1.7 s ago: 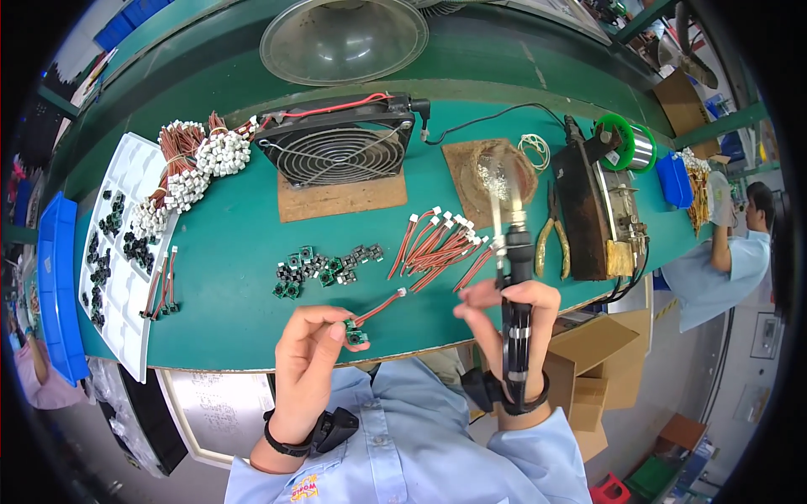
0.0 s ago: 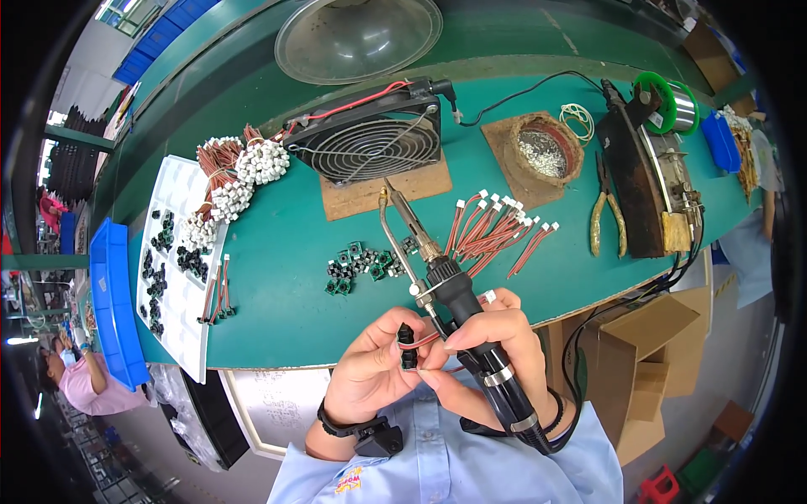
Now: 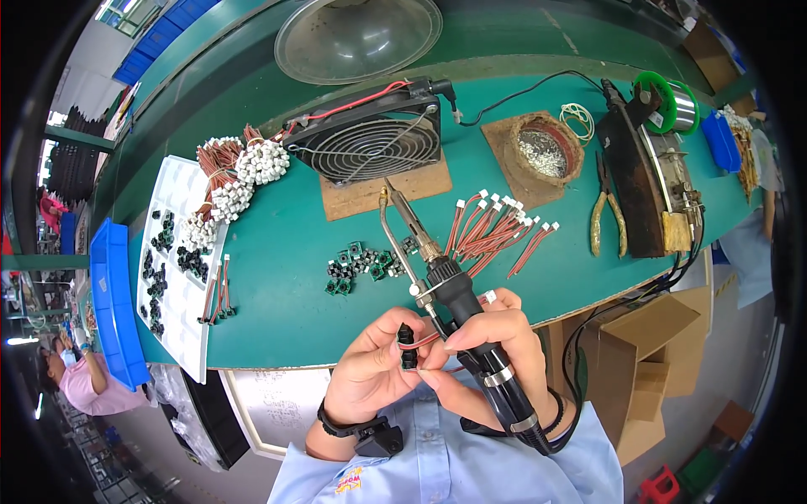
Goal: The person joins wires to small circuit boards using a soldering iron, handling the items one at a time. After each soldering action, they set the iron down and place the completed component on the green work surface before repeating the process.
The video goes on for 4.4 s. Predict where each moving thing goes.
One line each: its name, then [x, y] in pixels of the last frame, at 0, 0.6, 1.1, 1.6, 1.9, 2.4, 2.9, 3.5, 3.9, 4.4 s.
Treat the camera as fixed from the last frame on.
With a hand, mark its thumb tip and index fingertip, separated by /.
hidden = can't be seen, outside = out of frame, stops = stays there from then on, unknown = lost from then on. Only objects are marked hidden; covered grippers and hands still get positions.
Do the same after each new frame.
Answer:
red and black wire with white plug: [451, 367] [449, 370] [438, 372] [429, 363] [437, 365] [438, 368] hidden hidden hidden hidden

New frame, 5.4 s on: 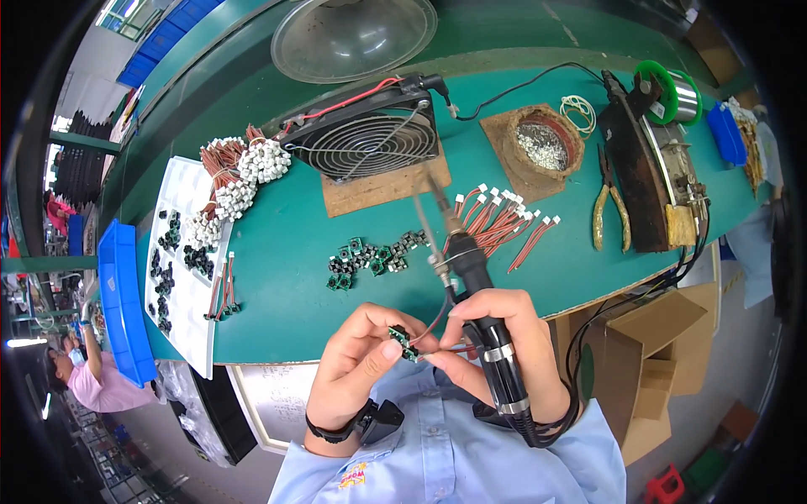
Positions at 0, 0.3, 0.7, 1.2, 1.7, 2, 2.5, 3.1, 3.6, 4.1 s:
black soldering iron: [478, 287] [554, 297] [483, 371] [480, 366] [479, 365] [481, 366] [485, 366] [486, 368] [591, 269] [495, 381]
small green circuit board with red lead: [403, 343] [369, 307] [357, 294] [364, 295] [368, 293] [368, 293] [372, 294] [374, 295] [359, 315] [363, 305]
red and black wire with white plug: [454, 350] [426, 294] [395, 270] [397, 268] [402, 267] [403, 268] [410, 268] [413, 268] [417, 295] [410, 278]
left hand: [393, 350]/[407, 332] [372, 311]/[384, 295] [368, 297]/[367, 284] [377, 298]/[373, 284] [379, 299]/[375, 283] [378, 300]/[375, 283] [378, 297]/[377, 289] [381, 302]/[381, 283] [363, 311]/[377, 295] [369, 308]/[373, 290]
right hand: [433, 361]/[461, 310] [492, 371]/[539, 318] [473, 401]/[482, 372] [472, 400]/[484, 368] [473, 397]/[482, 367] [473, 399]/[481, 368] [478, 397]/[484, 373] [479, 401]/[487, 370] [567, 287]/[592, 258] [484, 415]/[498, 386]

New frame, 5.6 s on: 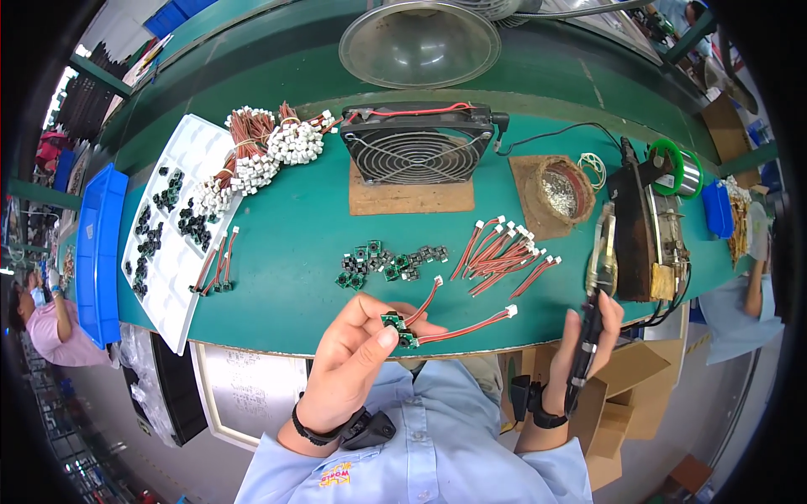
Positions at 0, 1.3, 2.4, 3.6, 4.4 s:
black soldering iron: [591, 318] [672, 359] [581, 287] [524, 289] [498, 314]
small green circuit board with red lead: [400, 329] [327, 322] [231, 283] stops
red and black wire with white plug: [468, 329] [379, 306] [249, 257] stops
small green circuit board: [351, 280] [351, 280] [351, 280] [358, 275] [368, 329]
left hand: [389, 329]/[401, 319] [316, 325]/[323, 311] [442, 385]/[451, 331] [356, 287]/[347, 256] [371, 341]/[369, 316]
right hand: [573, 312]/[602, 294] [682, 326]/[689, 331] [552, 291]/[569, 287] [498, 298]/[514, 294] [494, 335]/[486, 325]

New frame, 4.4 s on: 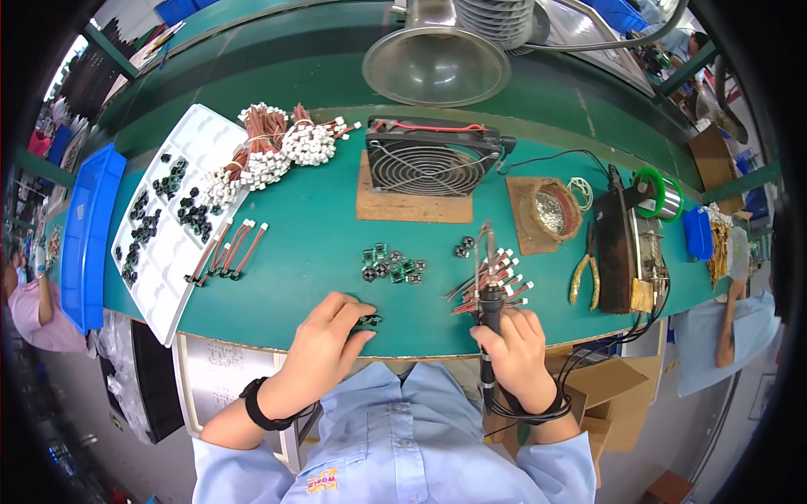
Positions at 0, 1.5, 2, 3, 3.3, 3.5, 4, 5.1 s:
black soldering iron: [489, 315] [464, 330] [497, 312] [513, 328] [527, 334] [510, 321] stops
small green circuit board: [367, 323] [368, 303] [368, 303] [368, 303] [377, 303] [391, 326] [402, 353] [416, 355]
left hand: [368, 334]/[369, 310] [432, 365]/[424, 356] [437, 369]/[426, 361] [345, 313]/[338, 295] [383, 309]/[371, 296] [399, 333]/[394, 318] [408, 354]/[410, 334] [418, 356]/[425, 338]
right hand: [484, 335]/[478, 324] [457, 363]/[448, 345] [470, 353]/[486, 338] [474, 359]/[501, 350] [518, 339]/[531, 330] [479, 349]/[504, 337] [470, 348]/[501, 341] [477, 343]/[500, 341]

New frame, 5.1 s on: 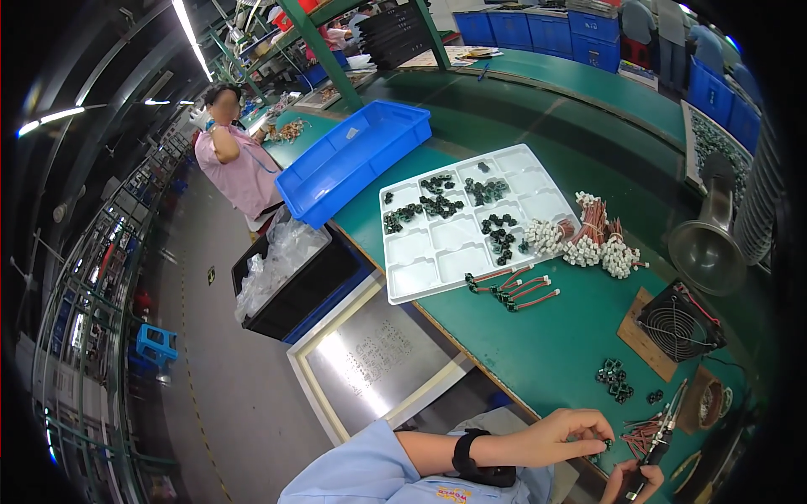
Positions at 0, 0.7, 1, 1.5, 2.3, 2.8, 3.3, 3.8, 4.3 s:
black soldering iron: [654, 456] [646, 435] [640, 434] [639, 433] [639, 434] [640, 434] [641, 436] [641, 438] [657, 444]
red and black wire with white plug: hidden [607, 458] [602, 460] [606, 458] [607, 458] [610, 460] [613, 462] [615, 462] [623, 444]
left hand: [600, 448]/[608, 440] [589, 437]/[601, 438] [585, 438]/[596, 441] [587, 435]/[596, 438] [589, 435]/[598, 439] [590, 438]/[599, 441] [587, 444]/[597, 443] [583, 449]/[594, 444] [594, 440]/[593, 430]
right hand: [623, 465]/[642, 467] [595, 460]/[632, 452] [591, 456]/[627, 448] [591, 454]/[630, 447] [592, 454]/[631, 448] [594, 456]/[633, 448] [598, 458]/[633, 449] [599, 463]/[634, 450] [615, 458]/[646, 448]

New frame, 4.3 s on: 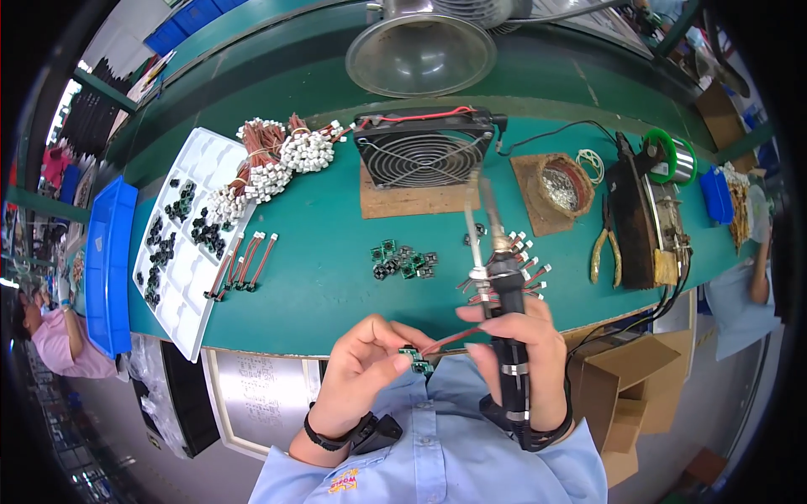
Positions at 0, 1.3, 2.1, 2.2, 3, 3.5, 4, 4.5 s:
black soldering iron: [507, 302] [480, 370] [480, 371] [479, 372] [568, 333] [527, 302] [519, 295] [526, 281]
small green circuit board: [417, 360] [401, 301] [401, 300] [401, 302] [397, 321] [372, 324] [378, 329] [378, 327]
red and black wire with white plug: [454, 336] [430, 272] [431, 271] [432, 273] [441, 294] [402, 292] [407, 298] [408, 295]
left hand: [410, 360]/[401, 349] [398, 306]/[391, 304] [399, 305]/[391, 304] unknown
right hand: [462, 354]/[490, 322] [470, 403]/[483, 368] [469, 402]/[481, 369] [469, 402]/[481, 370] [544, 359]/[572, 332] [511, 314]/[513, 307] [510, 313]/[508, 297] [512, 300]/[509, 287]

